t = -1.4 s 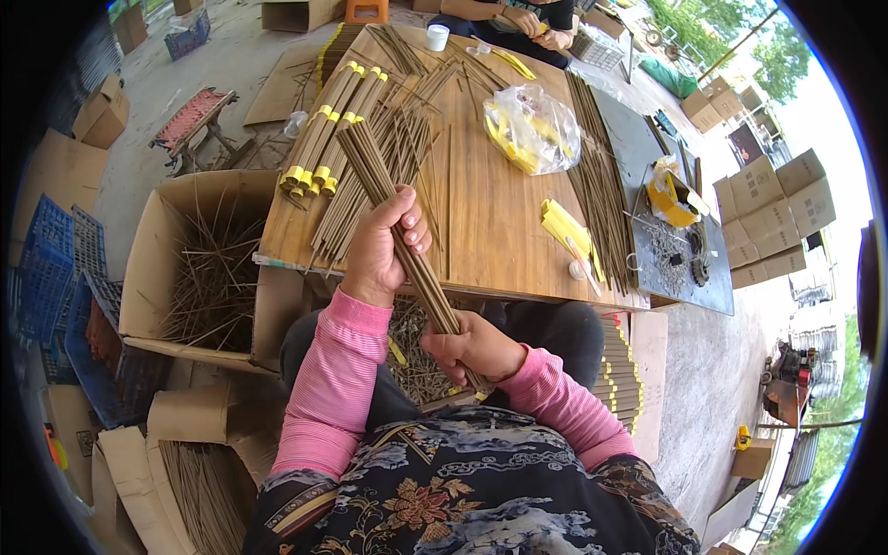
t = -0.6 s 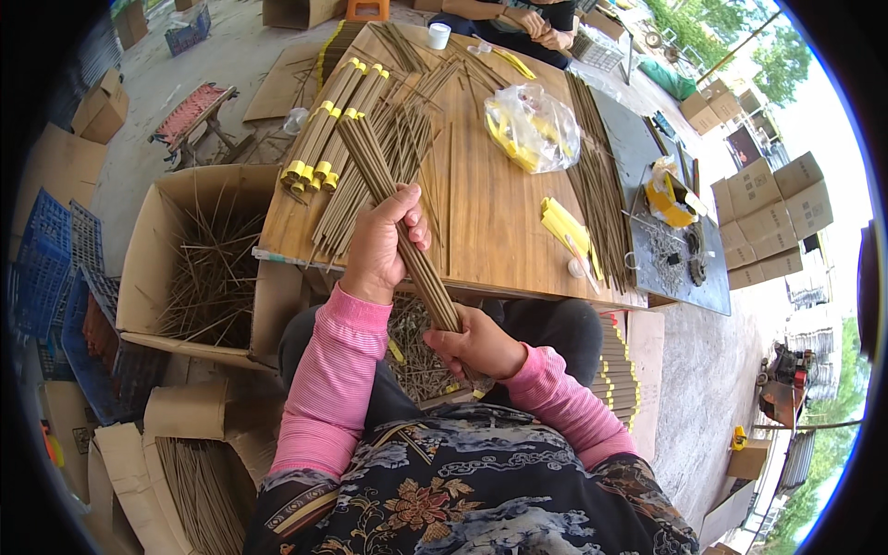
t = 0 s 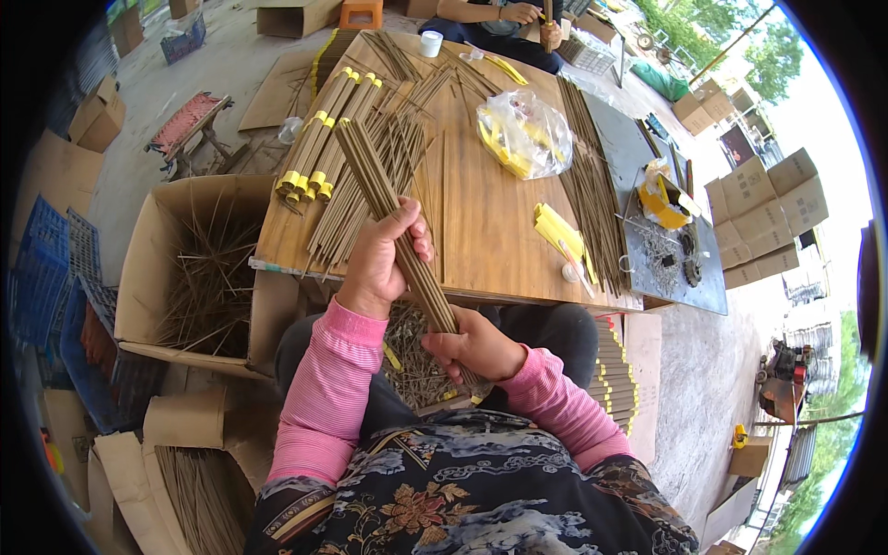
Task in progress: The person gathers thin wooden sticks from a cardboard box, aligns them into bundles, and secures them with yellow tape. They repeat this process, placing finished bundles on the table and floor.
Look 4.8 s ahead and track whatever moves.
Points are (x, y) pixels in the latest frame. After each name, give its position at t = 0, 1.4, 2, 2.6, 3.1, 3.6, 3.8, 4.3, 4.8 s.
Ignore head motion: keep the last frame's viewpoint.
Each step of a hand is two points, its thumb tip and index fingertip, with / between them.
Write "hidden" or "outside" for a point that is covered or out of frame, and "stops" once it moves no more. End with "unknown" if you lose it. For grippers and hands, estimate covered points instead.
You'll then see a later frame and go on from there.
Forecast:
bundle of thin wooden sticks: (407, 255) (408, 247) (399, 239) (392, 235) (392, 233) (391, 230) (365, 242) (357, 242) (356, 239)
small bunch of thin wooden sticks: hidden hidden hidden hidden hidden hidden (433, 175) (445, 214) (399, 187)
left hand: (412, 198)/(409, 216) (402, 197)/(410, 213) (383, 197)/(389, 216) (366, 190)/(386, 209) (366, 196)/(378, 207) (370, 195)/(375, 204) (352, 193)/(360, 205) (343, 191)/(342, 210) (344, 190)/(342, 209)
right hand: (427, 338)/(433, 337) (439, 293)/(444, 290) (432, 286)/(443, 282) (432, 282)/(441, 277) (432, 280)/(442, 276) (430, 278)/(438, 271) (452, 253)/(453, 252) (440, 226)/(455, 226) (391, 213)/(405, 209)

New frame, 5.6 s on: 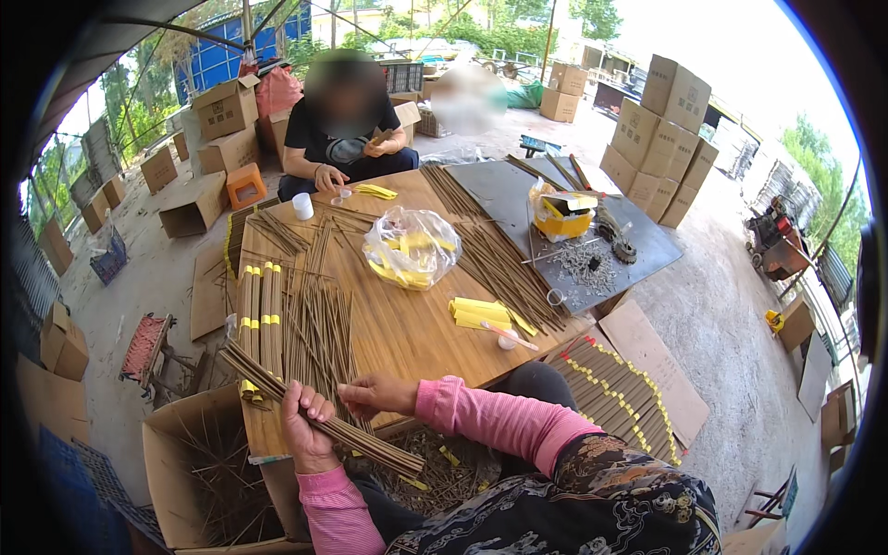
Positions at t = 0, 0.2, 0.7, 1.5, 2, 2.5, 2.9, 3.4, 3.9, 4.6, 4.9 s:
bundle of thin wooden sticks: (318, 415) (335, 417) (358, 437) (343, 445) (343, 444) (336, 451) (336, 456) (354, 454) (356, 461) (512, 329) (459, 338)
left hand: (292, 382)/(296, 399) (309, 380)/(314, 394) (331, 404)/(336, 406) (330, 414)/(328, 414) (332, 425)/(325, 419) (338, 438)/(340, 438) (325, 434)/(327, 442) (361, 444)/(362, 441) (286, 423)/(290, 428) (329, 512)/(333, 506) (344, 528)/(359, 526)
right hand: (344, 389)/(348, 408) (358, 454)/(368, 470) (394, 482)/(412, 480) (431, 499)/(442, 489) (428, 494)/(438, 484) (425, 505)/(439, 494) (421, 490)/(433, 471) (420, 510)/(409, 488) (418, 491)/(424, 478) (477, 384)/(489, 385) (444, 384)/(457, 387)

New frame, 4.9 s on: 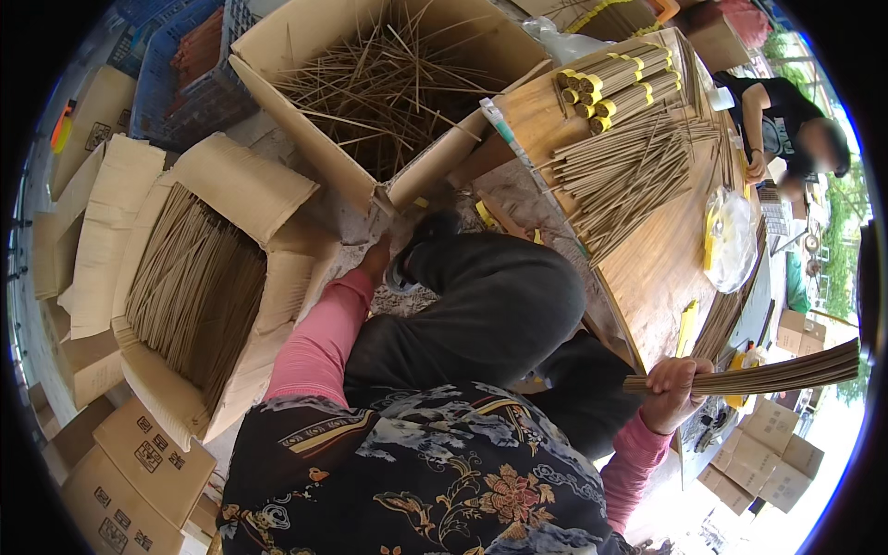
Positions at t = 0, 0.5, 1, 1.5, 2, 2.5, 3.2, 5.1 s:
bundle of thin wooden sticks: (742, 382) (743, 368) (706, 352) (717, 411) (722, 275) (737, 285) (709, 348) (688, 342)
left hand: (390, 227)/(393, 239) (418, 244)/(429, 248) (470, 222)/(467, 197) (735, 478)/(720, 468) (740, 336)/(733, 322) (769, 314)/(753, 309) (769, 351)/(739, 359) (740, 335)/(705, 349)
right hand: (693, 365)/(684, 373) (685, 352)/(678, 363) (631, 402)/(625, 408) (618, 423)/(631, 399) (655, 277)/(666, 263) (657, 324)/(646, 321) (619, 388)/(610, 381) (604, 401)/(601, 400)

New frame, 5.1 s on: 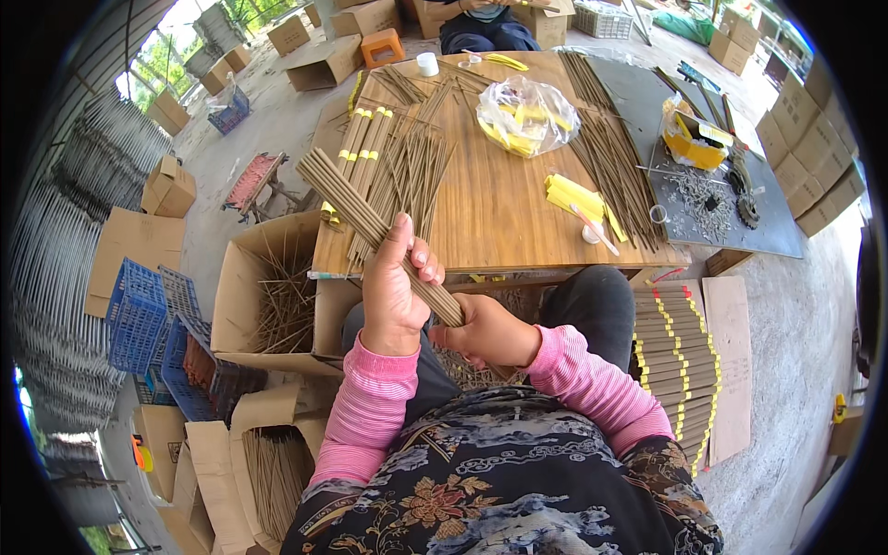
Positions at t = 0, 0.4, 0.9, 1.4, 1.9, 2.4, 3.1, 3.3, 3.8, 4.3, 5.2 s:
bundle of thin wooden sticks: (400, 259) (401, 263) (379, 265) (380, 266) (375, 266) (373, 262) (317, 267) (317, 262) (337, 251) (350, 254) (334, 264)
thin wooden stick: hidden hidden hidden hidden hidden hidden (425, 259) (439, 207) (461, 196) stops
left hand: (397, 216)/(408, 247) (402, 224)/(413, 253) (378, 235)/(396, 254) (382, 237)/(403, 258) (373, 237)/(394, 256) (364, 232)/(392, 252) (280, 238)/(299, 251) (290, 236)/(304, 252) (324, 227)/(337, 249) (349, 231)/(368, 251) (347, 248)/(373, 261)
right hand: (434, 336)/(453, 336) (432, 335)/(447, 331) (446, 310)/(448, 297) (448, 311)/(453, 298) (439, 307)/(448, 297) (434, 304)/(439, 291) (502, 306)/(503, 300) (469, 232)/(472, 238) (394, 274)/(402, 278) (409, 315)/(424, 301) (419, 315)/(430, 299)

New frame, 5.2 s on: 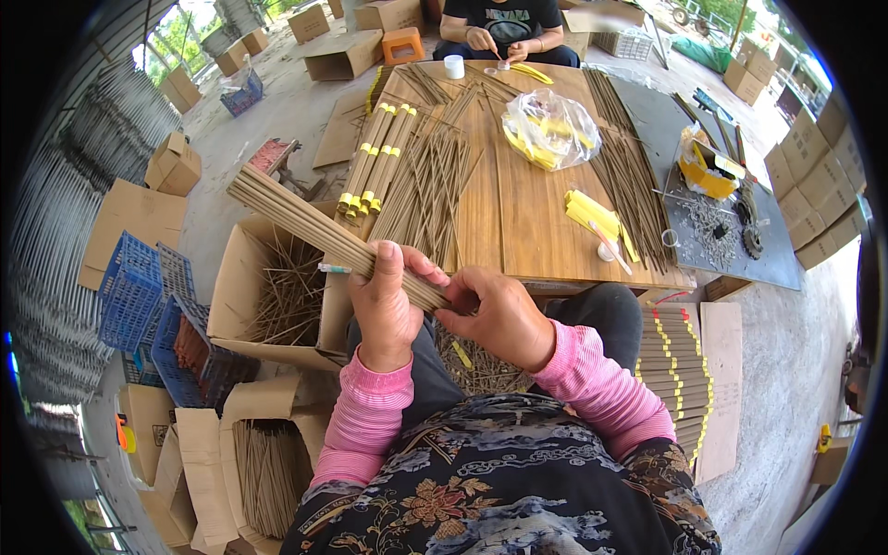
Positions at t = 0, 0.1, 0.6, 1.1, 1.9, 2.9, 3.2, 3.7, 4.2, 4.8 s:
bundle of thin wooden sticks: (364, 258) (363, 257) (363, 261) (320, 260) (348, 248) (348, 265) (353, 265) (319, 260) (322, 259) (370, 239)
thin wooden stick: hidden hidden hidden (485, 269) (473, 220) (473, 220) (473, 220) (473, 220) (473, 220) hidden
thin wooden stick: hidden hidden hidden hidden hidden hidden hidden (361, 283) (489, 216) (481, 203)
left hand: (382, 243)/(405, 259) (383, 243)/(406, 259) (348, 230)/(373, 252) (284, 228)/(307, 245) (343, 233)/(361, 257) (352, 235)/(376, 271) (359, 237)/(377, 267) (279, 228)/(308, 250) (288, 227)/(311, 247) (376, 217)/(393, 244)
right hand: (445, 318)/(457, 303) (445, 320)/(456, 304) (463, 331)/(471, 321) (531, 320)/(538, 318) (411, 319)/(419, 303) (435, 325)/(452, 302) (437, 321)/(452, 307) (481, 344)/(486, 331) (497, 249)/(502, 252) (416, 316)/(427, 304)

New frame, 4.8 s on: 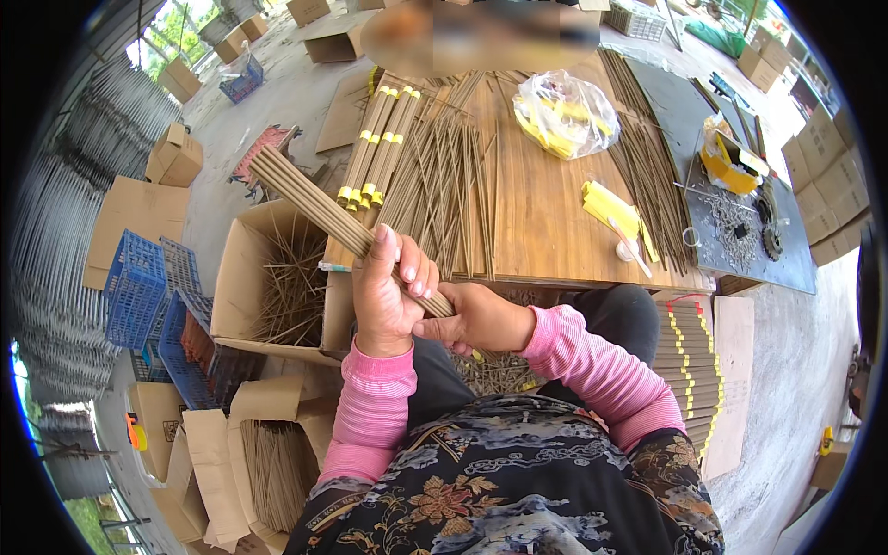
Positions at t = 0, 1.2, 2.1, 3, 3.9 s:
bundle of thin wooden sticks: (369, 247) (528, 170) (519, 165) (508, 172) (493, 158)
left hand: (373, 225)/(394, 255) (586, 168)/(565, 185) (544, 71)/(533, 109) (561, 152)/(542, 168) (565, 168)/(555, 178)
right hand: (421, 330)/(433, 313) (513, 222)/(516, 207) (521, 244)/(528, 240) (502, 226)/(507, 216) (492, 271)/(495, 258)

